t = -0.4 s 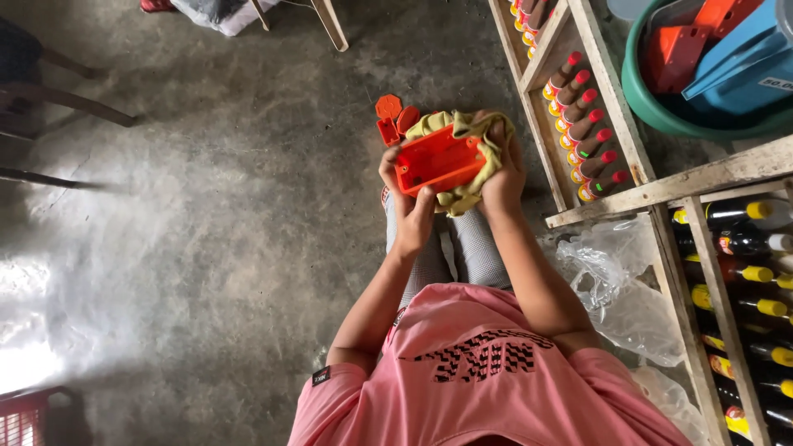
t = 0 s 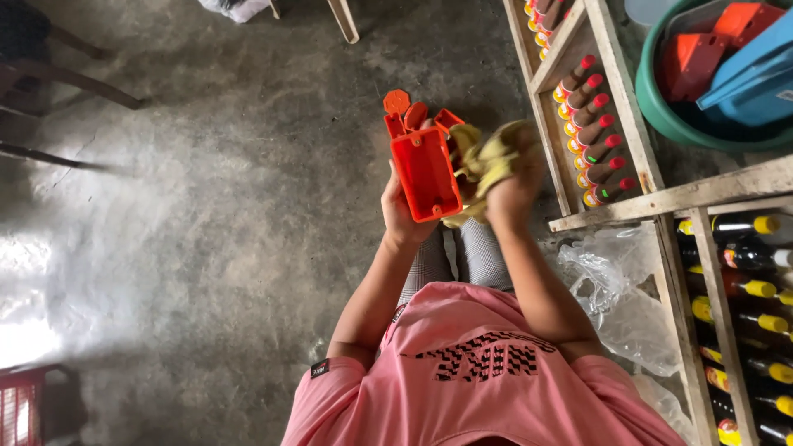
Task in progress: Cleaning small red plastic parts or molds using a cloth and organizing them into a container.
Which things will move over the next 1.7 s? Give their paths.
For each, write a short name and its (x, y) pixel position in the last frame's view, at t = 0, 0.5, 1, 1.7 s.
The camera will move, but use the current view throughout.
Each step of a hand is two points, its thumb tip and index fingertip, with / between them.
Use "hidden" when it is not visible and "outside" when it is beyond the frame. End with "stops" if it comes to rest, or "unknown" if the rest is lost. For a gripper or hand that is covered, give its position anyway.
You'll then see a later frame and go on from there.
large red rectangular plastic box: (425, 173) (446, 194) (391, 211) (306, 277)
yellow-green cloth: (487, 167) (474, 162) (379, 185) (306, 245)
left hand: (386, 156)/(419, 153) (421, 159)/(454, 170) (425, 240)/(382, 176) (285, 275)/(297, 264)
right hand: (530, 142)/(516, 136) (488, 128)/(460, 146) (359, 177)/(358, 186) (301, 261)/(300, 241)

